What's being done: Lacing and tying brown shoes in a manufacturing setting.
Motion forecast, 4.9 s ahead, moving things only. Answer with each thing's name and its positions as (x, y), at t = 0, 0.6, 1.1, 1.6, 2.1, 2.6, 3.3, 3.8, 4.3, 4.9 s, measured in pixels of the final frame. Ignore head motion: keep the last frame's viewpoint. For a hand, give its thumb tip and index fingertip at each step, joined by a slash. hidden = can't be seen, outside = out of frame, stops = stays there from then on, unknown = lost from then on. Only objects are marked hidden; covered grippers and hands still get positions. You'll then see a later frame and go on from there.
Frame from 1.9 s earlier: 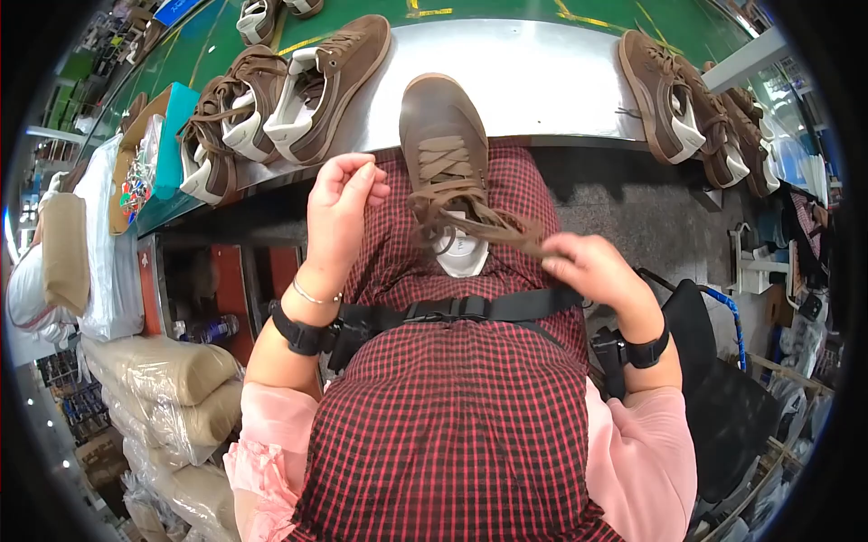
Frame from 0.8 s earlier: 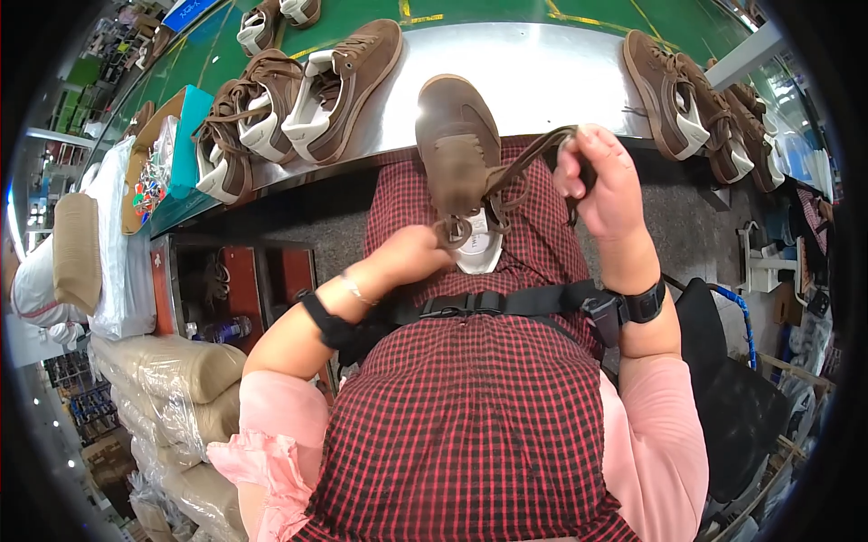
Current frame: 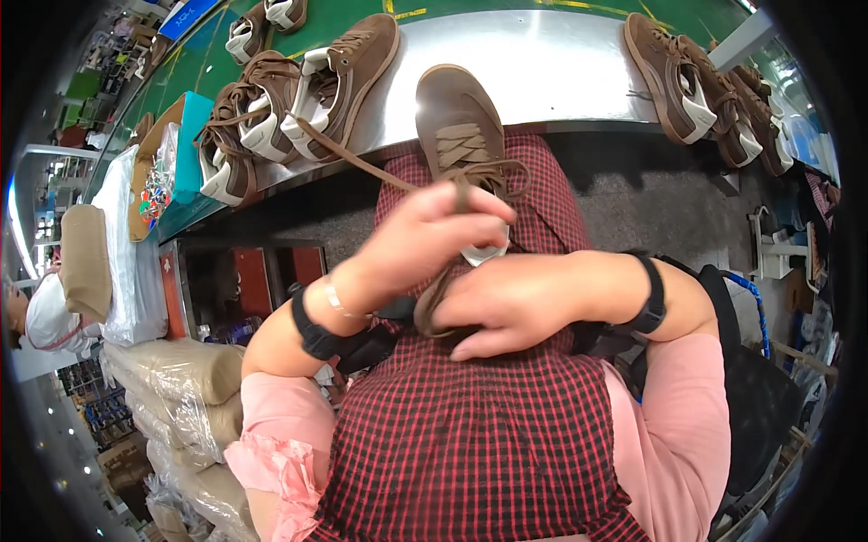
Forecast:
brown sneaker with white heel: (462, 156) (451, 163) (458, 160) (458, 160) (459, 159) (452, 161) (446, 162) (441, 163) stops
brown shoelace: (461, 187) (454, 221) (479, 233) (466, 281) (474, 202) (459, 190) (453, 198) (455, 199) (452, 206) (443, 201)
left hand: (487, 202)/(504, 223) (404, 230)/(411, 240) (379, 303)/(361, 308) (418, 446)/(435, 427) (513, 225)/(516, 258) (464, 279)/(457, 266) (479, 278)/(467, 266) (466, 273)/(453, 261) (471, 297)/(478, 278) (484, 289)/(481, 272)
right hand: (464, 353)/(448, 335) (507, 256)/(509, 248) (520, 228)/(518, 215) (468, 280)/(451, 258) (475, 316)/(464, 310) (477, 220)/(477, 213) (468, 175)/(474, 167) (482, 177)/(481, 161) (485, 201)/(475, 187) (449, 174)/(454, 171)

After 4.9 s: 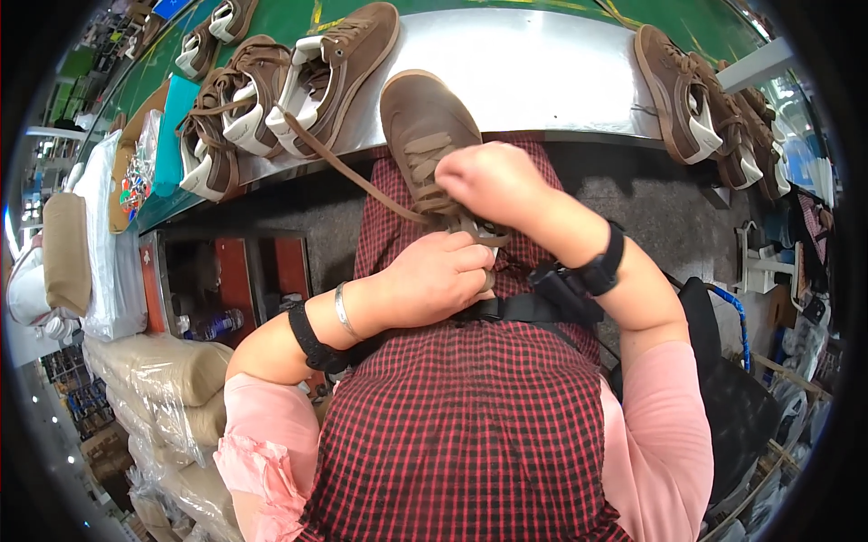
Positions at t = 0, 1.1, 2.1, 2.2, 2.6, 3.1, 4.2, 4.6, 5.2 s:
brown shoelace: (437, 207) (447, 208) (450, 195) (451, 193) (452, 185) (444, 191) (434, 173) (445, 189) (452, 174)
left hand: (474, 301)/(472, 286) (461, 310)/(464, 293) (467, 309)/(471, 293) (467, 307)/(476, 292) (463, 286)/(456, 282) (457, 269)/(458, 266) (494, 251)/(494, 241) (445, 282)/(438, 265) (454, 249)/(459, 226)
right hand: (445, 179)/(450, 176) (486, 232)/(485, 221) (473, 240)/(468, 229) (473, 242)/(470, 234) (466, 231)/(466, 223) (465, 216)/(454, 214) (446, 222)/(446, 217) (485, 221)/(486, 198) (473, 208)/(463, 180)

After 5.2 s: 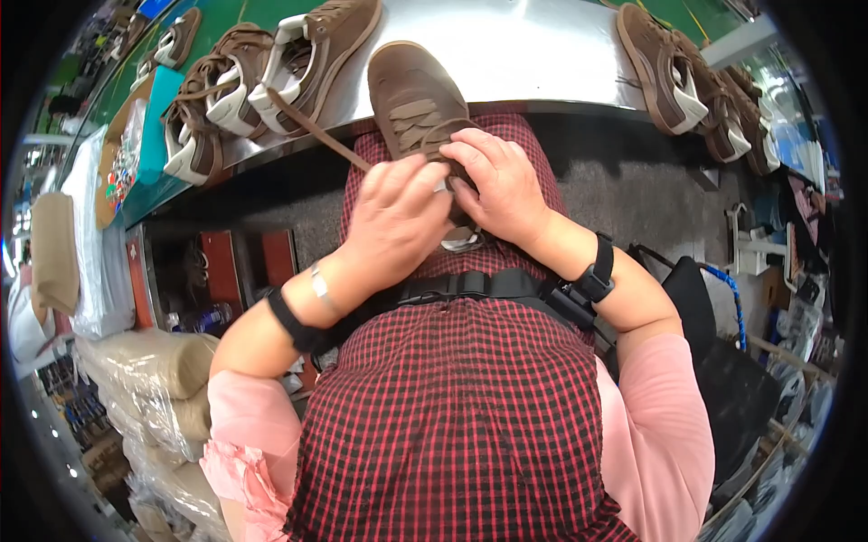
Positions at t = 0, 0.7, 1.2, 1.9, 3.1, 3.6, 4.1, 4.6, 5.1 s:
brown sneaker with white heel: (423, 135) (423, 135) (423, 135) (423, 135) (403, 142) (404, 141) (403, 139) (401, 143) (409, 142)
brown shoelace: (437, 142) (440, 168) (446, 190) (428, 175) (426, 160) (419, 169) (428, 170) (401, 202) (433, 176)
left hand: (440, 219)/(444, 194) (398, 206)/(394, 186) (382, 235)/(382, 226) (398, 217)/(386, 211) (386, 180)/(376, 170) (409, 201)/(405, 179) (401, 203)/(399, 192) (334, 317)/(313, 308) (300, 293)/(295, 276)
right hand: (458, 177)/(447, 148) (499, 199)/(501, 152) (520, 195)/(521, 180) (477, 174)/(493, 184) (502, 137)/(500, 119) (463, 197)/(460, 189) (473, 170)/(458, 142) (450, 189)/(446, 151) (506, 158)/(504, 153)

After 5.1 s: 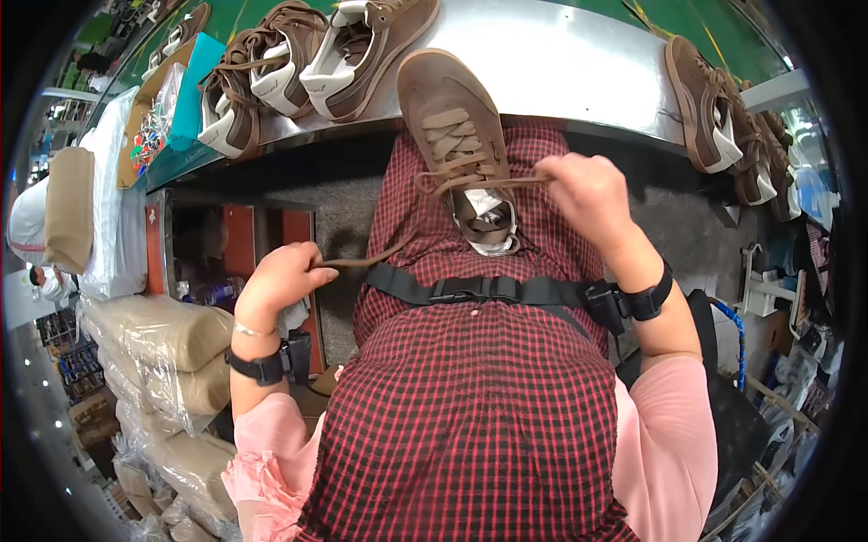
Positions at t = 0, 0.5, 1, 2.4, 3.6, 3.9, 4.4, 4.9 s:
brown sneaker with white heel: (456, 146) (467, 155) (449, 140) (477, 160) (449, 141) (449, 141) (465, 140) (460, 146)
brown shoelace: (475, 183) (506, 201) (463, 179) (477, 187) (466, 177) (444, 197) (473, 165) (459, 154)
left hand: (325, 282)/(322, 264) (464, 125)/(462, 84) (423, 186)/(417, 187) (488, 134)/(479, 97) (543, 204)/(548, 220) (499, 462)/(507, 434) (506, 234)/(503, 253) (518, 257)/(518, 260)
right hand: (549, 175)/(547, 169) (696, 265)/(718, 285) (531, 202)/(531, 166) (513, 314)/(497, 309) (473, 331)/(457, 323) (474, 270)/(443, 239) (486, 272)/(471, 269) (488, 220)/(483, 204)

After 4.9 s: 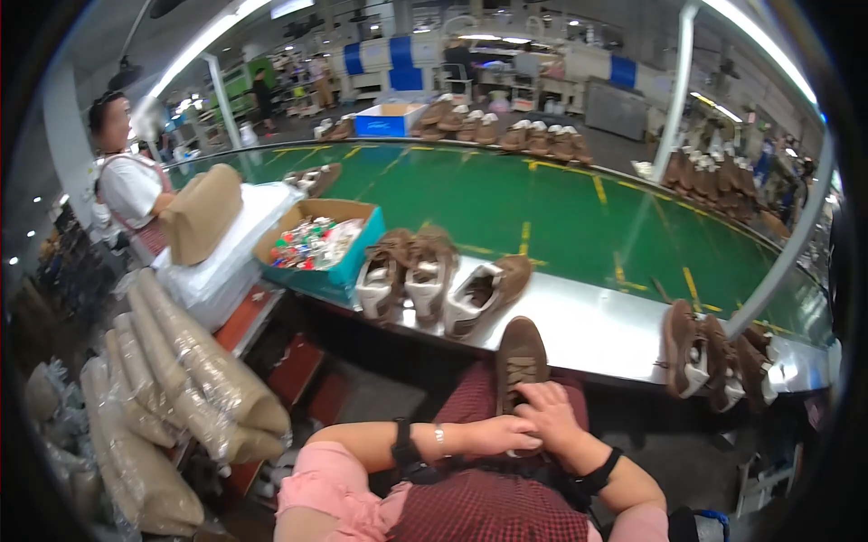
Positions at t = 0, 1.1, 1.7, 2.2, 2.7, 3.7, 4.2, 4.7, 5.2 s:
brown sneaker with white heel: (522, 373) (528, 372) (529, 374) (528, 367) (531, 366) (543, 319) (545, 310) (554, 312) (557, 315)
brown shoelace: (521, 377) (526, 386) (533, 384) (528, 372) (529, 379) (548, 308) (549, 294) (559, 295) (562, 297)
left hand: (538, 446)/(536, 450) (497, 448)/(494, 446) (535, 437)/(530, 447) (535, 443)/(534, 442) (544, 441)/(544, 435) (535, 318)/(547, 309) (538, 310)/(544, 298) (549, 311)/(554, 298) (550, 311)/(557, 298)
right hand: (523, 423)/(523, 413) (529, 406)/(530, 400) (515, 456)/(511, 452) (527, 413)/(529, 401) (530, 419)/(529, 413) (551, 317)/(557, 309) (557, 331)/(558, 298) (565, 328)/(574, 304) (568, 326)/(577, 306)

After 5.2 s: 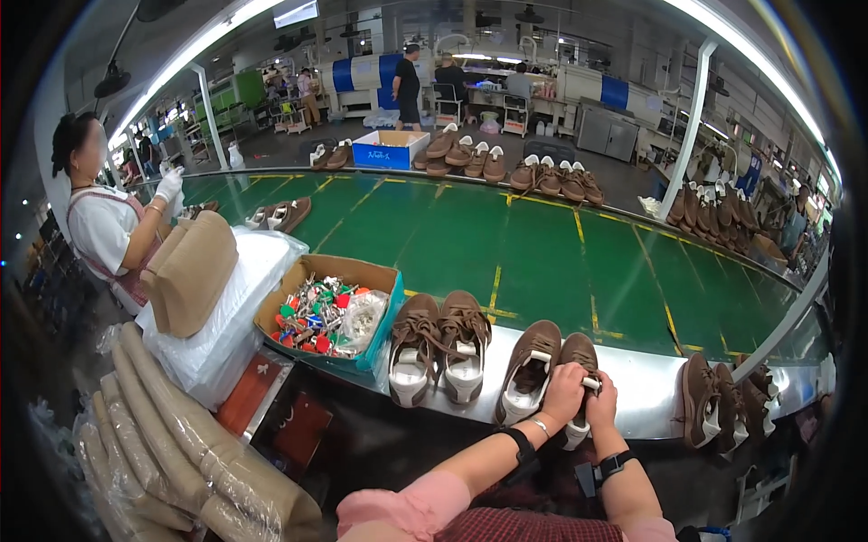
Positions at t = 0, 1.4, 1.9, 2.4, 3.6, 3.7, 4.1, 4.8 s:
left hand: (577, 385)/(584, 373) (566, 385)/(572, 374) (569, 382)/(573, 373) (569, 383)/(571, 371) (442, 364)/(437, 365) (363, 331)/(363, 331) (361, 327)/(360, 325) (364, 315)/(362, 315)
right hand: (589, 392)/(597, 372) (572, 393)/(584, 372) (573, 390)/(584, 370) (567, 392)/(585, 369) (604, 404)/(599, 401) stops

